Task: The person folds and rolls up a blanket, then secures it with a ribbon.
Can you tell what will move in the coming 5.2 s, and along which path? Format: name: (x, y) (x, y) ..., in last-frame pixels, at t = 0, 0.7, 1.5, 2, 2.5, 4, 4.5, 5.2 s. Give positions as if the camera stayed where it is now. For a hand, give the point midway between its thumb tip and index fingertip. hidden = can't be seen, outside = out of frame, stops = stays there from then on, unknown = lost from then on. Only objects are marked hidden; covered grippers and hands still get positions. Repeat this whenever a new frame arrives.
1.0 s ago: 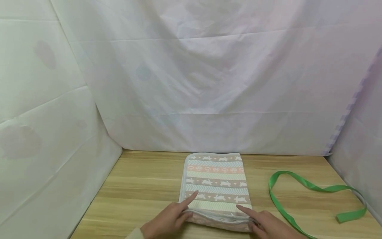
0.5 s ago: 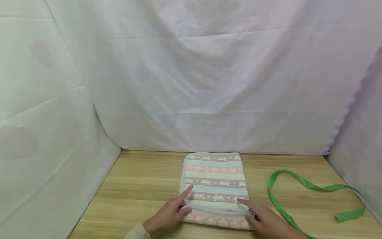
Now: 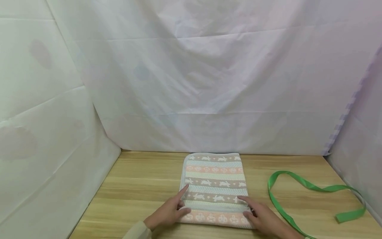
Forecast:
left hand: (190, 199) (191, 201) (192, 205) (195, 210) (192, 213) (190, 194) (188, 191) (188, 191)
right hand: (241, 207) (241, 206) (242, 211) (240, 223) (243, 225) (240, 205) (240, 201) (241, 201)

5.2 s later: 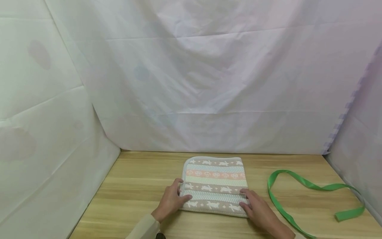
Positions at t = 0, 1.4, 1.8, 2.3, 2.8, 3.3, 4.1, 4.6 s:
left hand: (188, 190) (193, 197) (195, 204) (194, 201) (194, 197) (194, 195) (190, 183) (190, 183)
right hand: (241, 200) (239, 207) (238, 209) (240, 207) (239, 204) (240, 202) (241, 192) (242, 191)

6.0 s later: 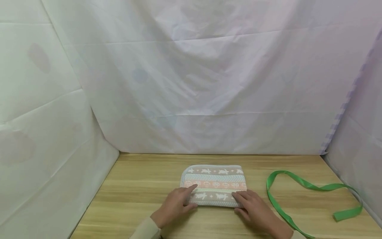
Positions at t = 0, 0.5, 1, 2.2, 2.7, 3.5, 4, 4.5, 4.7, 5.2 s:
left hand: (196, 197) (194, 198) (194, 197) (194, 192) (190, 186) (190, 186) (192, 186) (194, 190) (196, 195) (194, 195)
right hand: (235, 204) (236, 203) (237, 202) (237, 195) (239, 189) (240, 189) (239, 189) (236, 196) (236, 200) (239, 199)

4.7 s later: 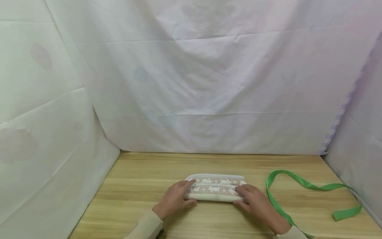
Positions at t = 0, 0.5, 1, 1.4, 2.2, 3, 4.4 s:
left hand: (196, 192) (194, 192) (193, 191) (193, 191) (189, 176) (195, 177) (202, 186)
right hand: (236, 198) (238, 197) (239, 197) (238, 197) (238, 178) (233, 183) (228, 189)

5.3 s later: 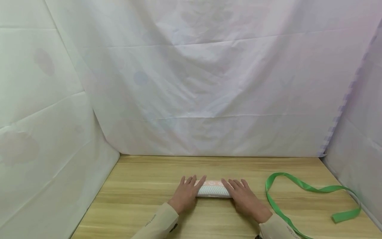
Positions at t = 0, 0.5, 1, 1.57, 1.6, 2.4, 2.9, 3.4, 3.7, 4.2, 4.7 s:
striped bunny-pattern blanket: (213, 189) (214, 177) (214, 171) stops
green satin ribbon: (290, 176) (290, 176) (290, 176) (290, 176) (290, 176) (290, 176) (290, 176) (290, 176) (290, 177) (283, 184) (279, 198)
left hand: (200, 187) (201, 175) (200, 168) (207, 172) stops
right hand: (228, 189) (231, 176) (229, 169) (226, 173) (225, 174) (239, 168) (266, 175) (269, 184) (269, 185) (262, 185) (248, 189)

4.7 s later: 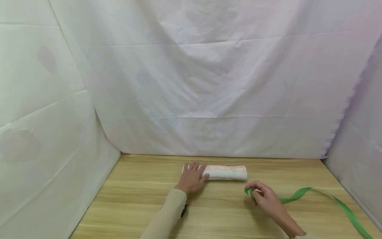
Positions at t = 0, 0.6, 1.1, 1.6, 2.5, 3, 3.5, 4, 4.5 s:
green satin ribbon: (282, 200) (272, 212) (236, 204) (236, 205) (234, 203) (232, 200) (230, 199) (228, 202) (226, 204)
left hand: (208, 170) (217, 179) (221, 204) (205, 209) (179, 200) (163, 198) (151, 198) (149, 197) (144, 196)
right hand: (250, 191) (229, 203) (227, 208) (241, 203) (256, 209) (268, 208) (282, 204) (290, 204) (296, 206)

